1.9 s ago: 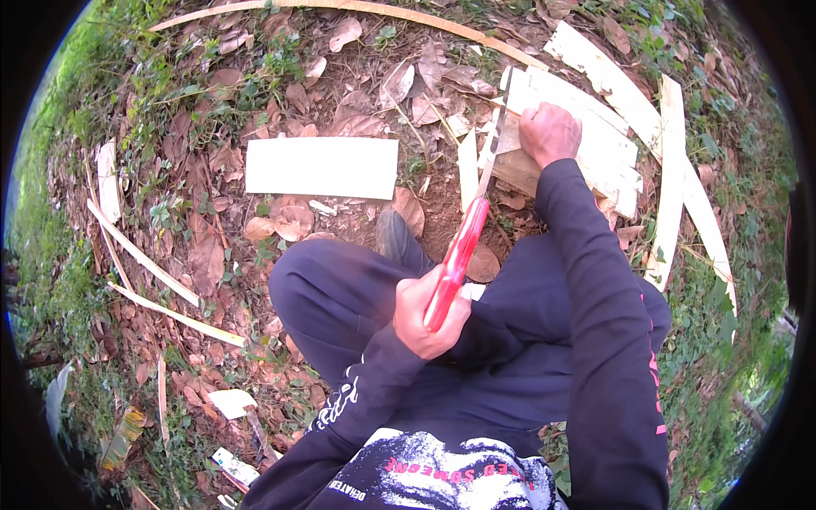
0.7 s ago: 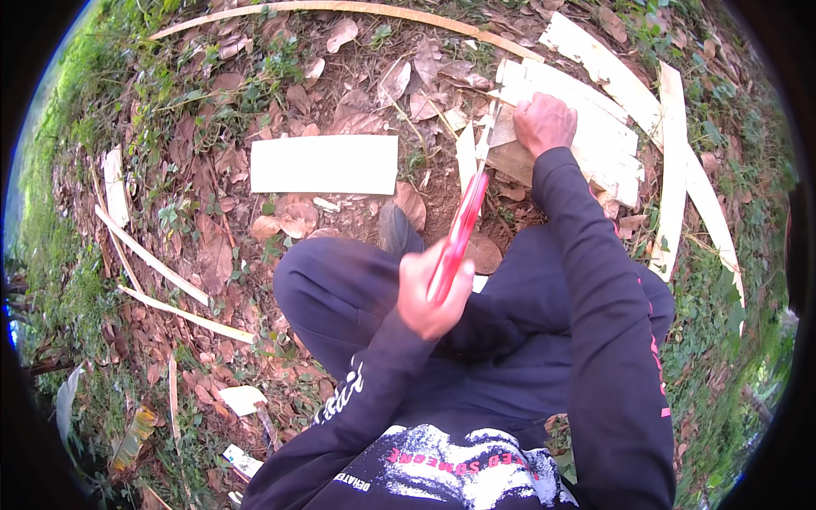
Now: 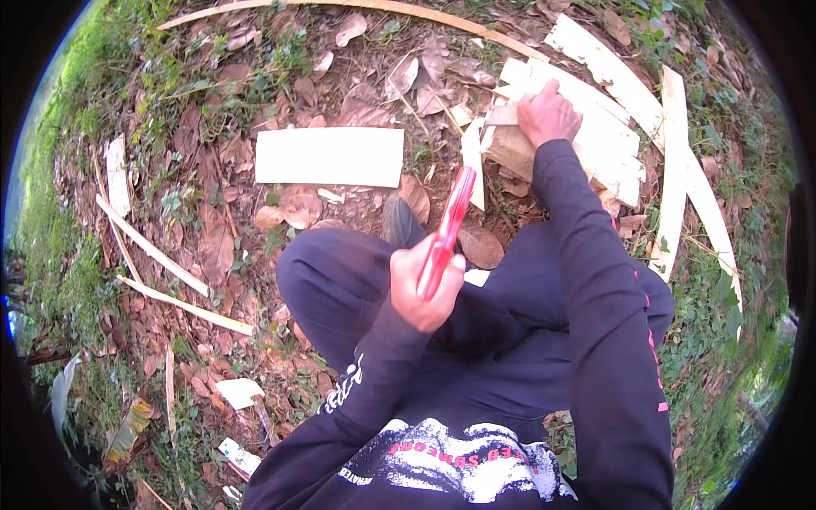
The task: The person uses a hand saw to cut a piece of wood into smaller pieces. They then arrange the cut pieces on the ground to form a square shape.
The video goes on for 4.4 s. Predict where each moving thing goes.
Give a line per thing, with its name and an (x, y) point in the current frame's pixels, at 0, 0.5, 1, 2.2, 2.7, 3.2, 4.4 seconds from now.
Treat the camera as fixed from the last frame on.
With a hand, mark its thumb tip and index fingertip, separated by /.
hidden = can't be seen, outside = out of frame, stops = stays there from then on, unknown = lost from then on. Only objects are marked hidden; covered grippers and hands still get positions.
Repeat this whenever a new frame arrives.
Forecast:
hand saw with red handle and blue blade: (463, 185) (466, 204) (463, 195) (466, 223) (477, 171) (461, 216) (283, 119)
short mitered wood strip: (497, 94) (504, 94) (497, 95) (499, 96) (496, 93) hidden (440, 208)
left hand: (458, 260)/(459, 258) (454, 280)/(456, 273) (455, 271)/(456, 272) (460, 298)/(462, 281) (474, 236)/(471, 243) (452, 289)/(453, 274) (429, 196)/(430, 186)
right hand: (534, 94)/(549, 94) (535, 92)/(549, 91) (523, 97)/(538, 91) (523, 94)/(529, 107) (520, 93)/(529, 108) (523, 92)/(529, 105) (464, 225)/(451, 223)

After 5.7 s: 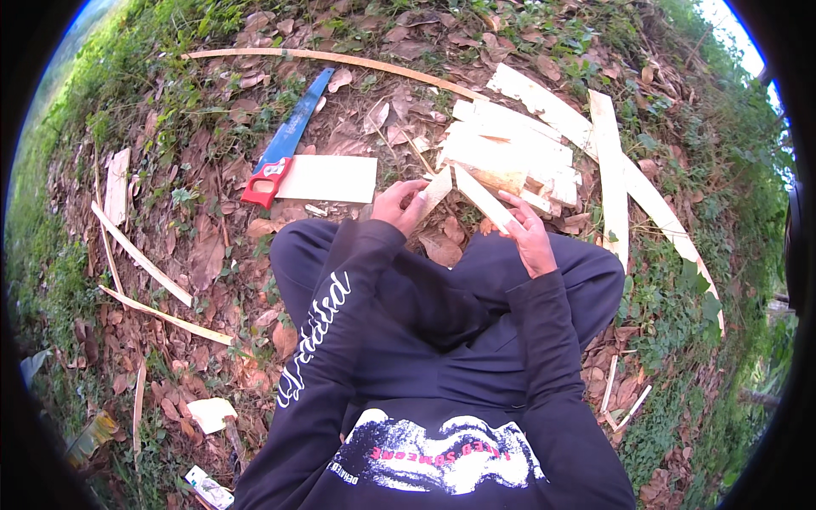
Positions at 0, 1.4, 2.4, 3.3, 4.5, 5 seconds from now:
short mitered wood strip: (432, 195) (419, 191) (423, 192) (462, 239) (465, 234) (463, 231)
short mitered wood strip: (485, 200) (505, 215) (496, 208) (503, 195) (494, 193) (492, 190)
left hand: (421, 195)/(422, 184) (414, 189)/(414, 175) (417, 193)/(415, 182) (458, 253)/(460, 228) (453, 246)/(460, 223) (454, 242)/(459, 221)
right hand: (505, 219)/(499, 198) (513, 205)/(511, 192) (509, 204)/(513, 193) (504, 207)/(506, 189) (493, 225)/(493, 210) (491, 222)/(488, 211)

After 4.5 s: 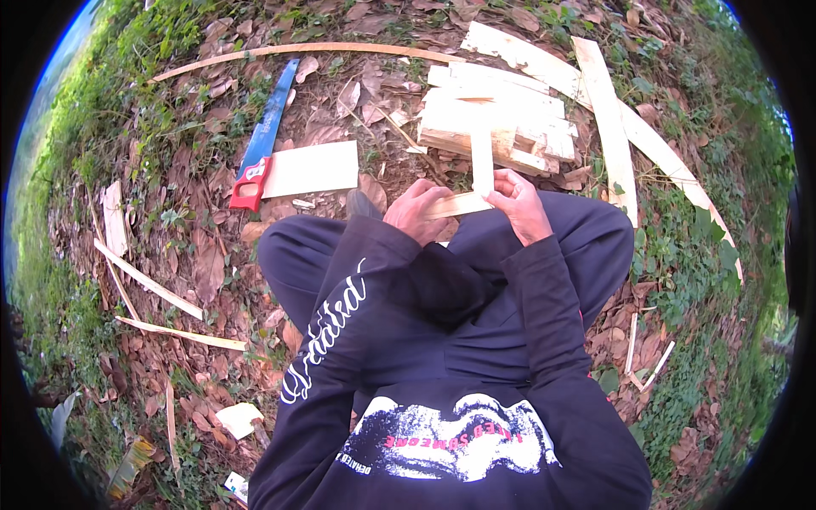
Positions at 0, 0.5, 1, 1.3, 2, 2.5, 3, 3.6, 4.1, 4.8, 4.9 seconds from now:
short mitered wood strip: (456, 205) (454, 203) (457, 201) (459, 203) (453, 199) (529, 186) (495, 213) (494, 215) (489, 210) stops
short mitered wood strip: (482, 158) (479, 155) (485, 156) (487, 157) (482, 152) (540, 101) (482, 138) (484, 138) (484, 135) (488, 141) (494, 142)
left hand: (445, 220)/(449, 194) (446, 216)/(447, 193) (446, 214)/(451, 191) (447, 215)/(451, 194) (450, 213)/(451, 185) (418, 172)/(411, 162) (484, 233)/(492, 216) (486, 232)/(493, 218) (479, 227)/(487, 211) (475, 222)/(484, 205) (474, 216)/(478, 190)
right hand: (485, 192)/(484, 176) (482, 189)/(478, 178) (490, 190)/(484, 189) (490, 194)/(484, 194) (485, 187)/(478, 181) (566, 151)/(554, 139) (520, 178)/(510, 169) (524, 177)/(515, 168) (518, 170)/(507, 161) (506, 176)/(497, 152) (512, 180)/(502, 157)

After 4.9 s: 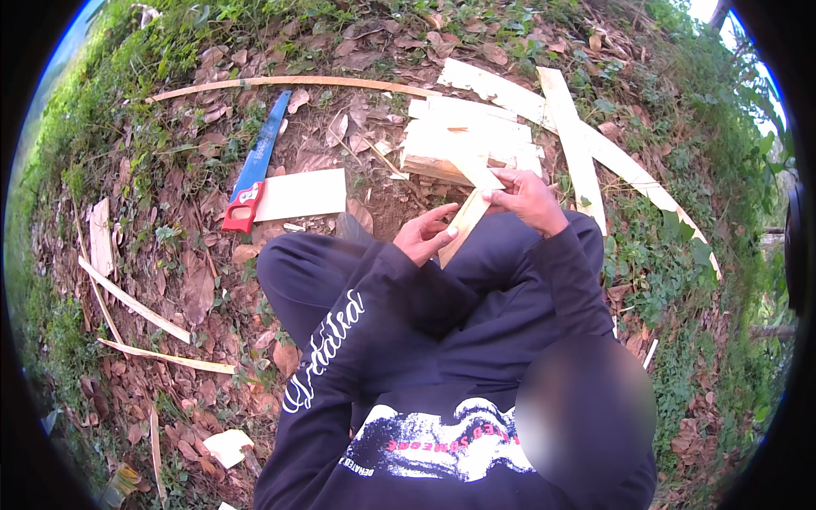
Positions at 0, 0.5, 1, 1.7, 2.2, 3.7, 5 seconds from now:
short mitered wood strip: (464, 224) (436, 254) (449, 241) (481, 202) (468, 197) (463, 186) (465, 187)
short mitered wood strip: (469, 163) (432, 206) (406, 236) (391, 211) (404, 208) stops
left hand: (455, 230)/(457, 208) (450, 220)/(456, 198) (408, 228)/(392, 216) (393, 216)/(390, 196) (400, 214)/(399, 192) (406, 207)/(388, 187) (413, 206)/(396, 187)
right hand: (486, 196)/(477, 177) (452, 221)/(446, 214) (461, 207)/(450, 212) (486, 190)/(479, 179) (474, 195)/(470, 184) (454, 202)/(458, 185) (443, 217)/(439, 217)

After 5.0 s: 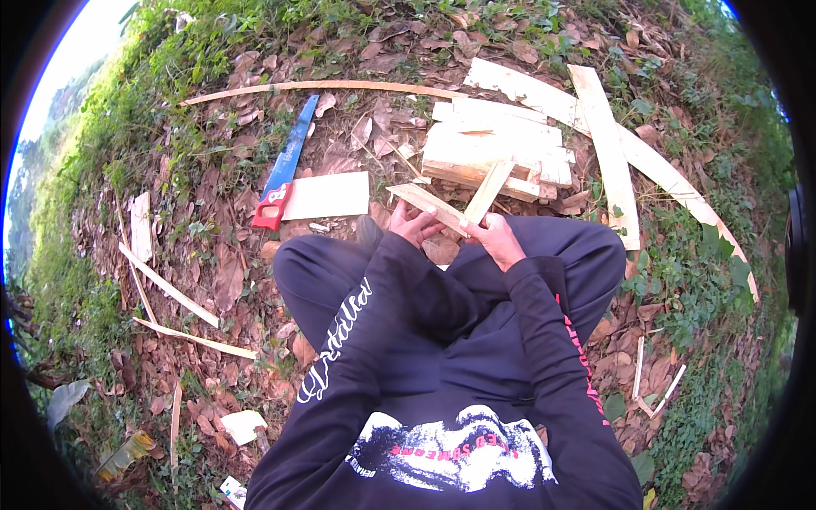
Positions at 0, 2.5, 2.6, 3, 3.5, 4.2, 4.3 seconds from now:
short mitered wood strip: (487, 193) hidden hidden outside (325, 190) (355, 245) (353, 241)
short mitered wood strip: (430, 208) hidden hidden hidden (295, 172) (323, 259) (322, 260)
wide pale rectangular wood board: (321, 196) (321, 196) (321, 196) (321, 196) (321, 196) (318, 191) (316, 170)
right hand: (462, 223)/(460, 222) (542, 409)/(564, 399) (541, 408)/(562, 398) (553, 406)/(571, 396) (564, 291)/(564, 291) (361, 193)/(341, 180) (357, 168)/(343, 156)

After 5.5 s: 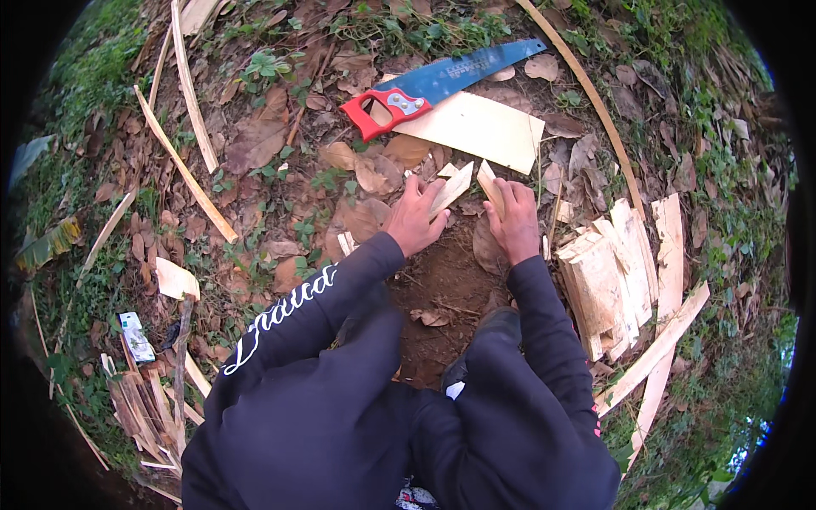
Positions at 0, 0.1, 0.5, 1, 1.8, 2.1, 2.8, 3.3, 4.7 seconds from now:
short mitered wood strip: (492, 189) (492, 189) (476, 190) (487, 203) (474, 179) (489, 189) stops
short mitered wood strip: (450, 191) (452, 191) (431, 192) (424, 184) (438, 189) stops
short mitered wood strip with dark marks: hidden hidden hidden hidden hidden hidden (622, 251) (641, 237) (488, 250)
left hand: (444, 213)/(441, 182) (445, 216)/(442, 185) (431, 218)/(423, 190) (423, 203)/(415, 180) (435, 212)/(427, 186) (424, 201)/(412, 174) (366, 197)/(360, 183) (377, 206)/(375, 201) (422, 224)/(423, 206)
right hand: (498, 202)/(500, 180) (496, 208)/(500, 182) (485, 210)/(481, 184) (494, 223)/(493, 200) (483, 200)/(477, 176) (528, 190)/(538, 164) (625, 267)/(635, 251) (647, 260)/(660, 246) (505, 241)/(515, 236)

